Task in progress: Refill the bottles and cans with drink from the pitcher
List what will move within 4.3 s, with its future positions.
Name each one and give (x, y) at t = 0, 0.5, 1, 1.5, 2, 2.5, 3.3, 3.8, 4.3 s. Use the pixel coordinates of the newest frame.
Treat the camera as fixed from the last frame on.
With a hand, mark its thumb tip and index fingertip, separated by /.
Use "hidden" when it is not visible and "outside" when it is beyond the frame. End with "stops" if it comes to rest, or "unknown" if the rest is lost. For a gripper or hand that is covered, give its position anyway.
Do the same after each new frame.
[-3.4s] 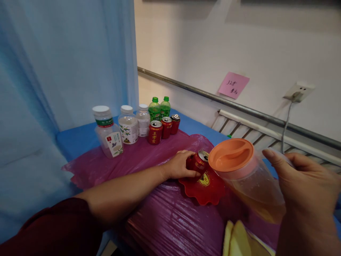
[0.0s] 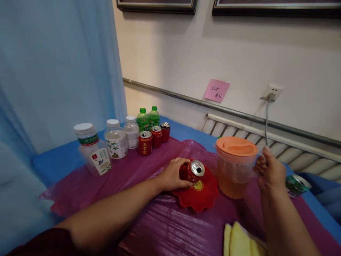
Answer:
red drink can: (193, 173) (192, 173) (189, 166) (189, 163) (193, 169) (195, 172) (197, 176) (259, 192) (311, 200)
left hand: (192, 188)/(192, 164) (192, 185)/(191, 164) (192, 175)/(189, 157) (193, 171)/(188, 155) (193, 179)/(191, 160) (195, 183)/(194, 163) (197, 190)/(199, 169) (194, 174)/(195, 158) (193, 171)/(194, 158)

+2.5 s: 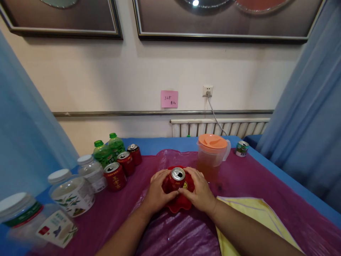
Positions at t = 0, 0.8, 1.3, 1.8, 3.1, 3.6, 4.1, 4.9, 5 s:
red drink can: (176, 181) (180, 184) (220, 171) (253, 157) stops
red drink can: (115, 176) (115, 176) (115, 176) (115, 176) (115, 176) (110, 185) (169, 167) (173, 177) (173, 177)
left hand: (180, 191)/(173, 173) (184, 195)/(179, 176) (176, 184)/(173, 169) (175, 181)/(172, 169) (166, 178)/(170, 175) unknown
right hand: (179, 189)/(183, 170) (179, 191)/(180, 172) (213, 175)/(218, 160) (249, 153)/(258, 151) (133, 210)/(125, 196) (102, 190)/(109, 176) (164, 168)/(162, 151) (172, 183)/(169, 160) (171, 185)/(169, 160)

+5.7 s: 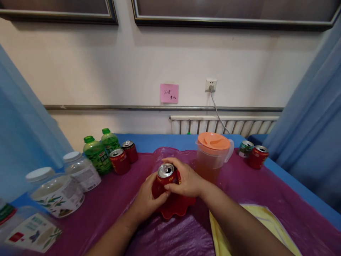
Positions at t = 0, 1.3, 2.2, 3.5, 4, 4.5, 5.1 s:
clear pitcher with orange lid: (211, 156) hidden (205, 167) (204, 174) stops
red drink can: (167, 179) (166, 181) (170, 182) (171, 184) stops
left hand: (170, 189)/(168, 172) (170, 189)/(166, 172) (173, 194)/(169, 177) (176, 199)/(170, 181) stops

